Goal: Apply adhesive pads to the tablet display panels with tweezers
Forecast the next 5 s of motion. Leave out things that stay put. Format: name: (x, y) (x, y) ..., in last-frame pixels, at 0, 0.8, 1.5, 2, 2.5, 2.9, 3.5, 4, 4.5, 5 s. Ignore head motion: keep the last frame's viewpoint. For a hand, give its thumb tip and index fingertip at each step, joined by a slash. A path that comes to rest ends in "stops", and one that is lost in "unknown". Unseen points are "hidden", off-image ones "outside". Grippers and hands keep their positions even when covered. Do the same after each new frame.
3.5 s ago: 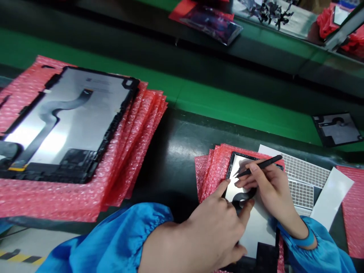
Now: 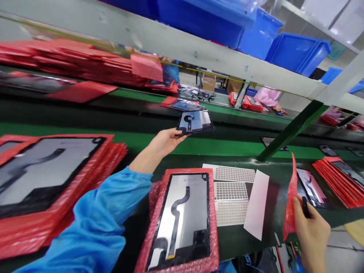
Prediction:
black tweezers: (305, 206) (214, 226) (235, 171) (225, 163) (224, 163) (226, 162) (222, 176) stops
tablet display panel with flex cable: (195, 122) (167, 188) (184, 206) (187, 205) (186, 202) stops
pink bubble wrap sheet: (291, 199) (177, 241) (185, 211) stops
left hand: (183, 133)/(184, 129) (136, 229)/(137, 206) (152, 240)/(155, 225) (161, 231)/(146, 241) unknown
right hand: (290, 201)/(292, 202) (205, 224)/(201, 222) (231, 169)/(230, 171) (222, 161)/(222, 164) (220, 161)/(221, 165) (223, 159)/(223, 164) (219, 174)/(218, 180) stops

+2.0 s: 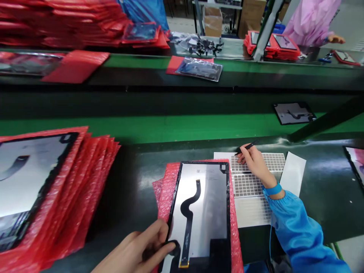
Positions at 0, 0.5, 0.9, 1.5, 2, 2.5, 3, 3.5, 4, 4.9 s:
black tweezers: (245, 149) (244, 149) (247, 147) (245, 175) (242, 178) (242, 178) (244, 177) (253, 197) (253, 202) (254, 199)
right hand: (241, 147)/(241, 150) (239, 147)/(240, 150) (243, 145)/(242, 149) (240, 173)/(239, 178) (236, 178)/(235, 182) (236, 178)/(235, 183) (239, 176)/(237, 179) (247, 199)/(245, 202) (246, 204)/(244, 207) (247, 201)/(246, 203)

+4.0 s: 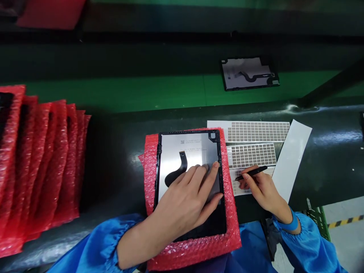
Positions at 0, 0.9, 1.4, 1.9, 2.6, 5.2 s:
black tweezers: (252, 173) (253, 170) (255, 168) (213, 148) (173, 142) (281, 141)
left hand: (218, 191)/(219, 164) (221, 193)/(218, 164) (217, 200)/(217, 171) (193, 233)/(204, 201) (198, 206)/(202, 176) (11, 54)/(19, 67)
right hand: (244, 175)/(241, 178) (245, 172)/(244, 174) (251, 167)/(250, 172) (200, 145)/(203, 153) (155, 144)/(171, 151) (290, 135)/(271, 143)

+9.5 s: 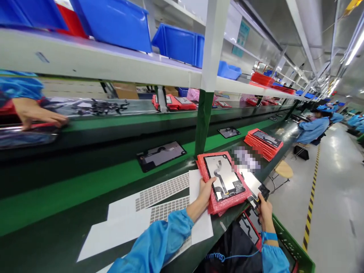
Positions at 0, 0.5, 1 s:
tablet display panel with flex cable: (224, 176) (223, 177) (213, 181)
tablet display panel with flex cable: (254, 190) (283, 179) (165, 220)
pink bubble wrap sheet: (225, 180) (225, 180) (215, 184)
stack of panels layered with pink bubble wrap: (222, 184) (223, 183) (213, 187)
left hand: (212, 175)/(212, 175) (218, 178)/(210, 169) (133, 227)/(148, 217)
right hand: (258, 191)/(261, 201) (287, 196)/(291, 203) unknown

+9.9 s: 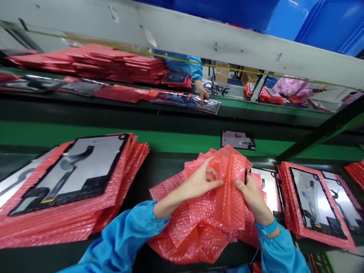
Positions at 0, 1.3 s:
black tweezers: (246, 177) (245, 153)
loose bunch of pink bubble wrap sheets: (208, 206) (215, 203)
left hand: (222, 181)/(214, 157) (207, 175)/(202, 175)
right hand: (235, 177)/(231, 174) (235, 160)/(239, 157)

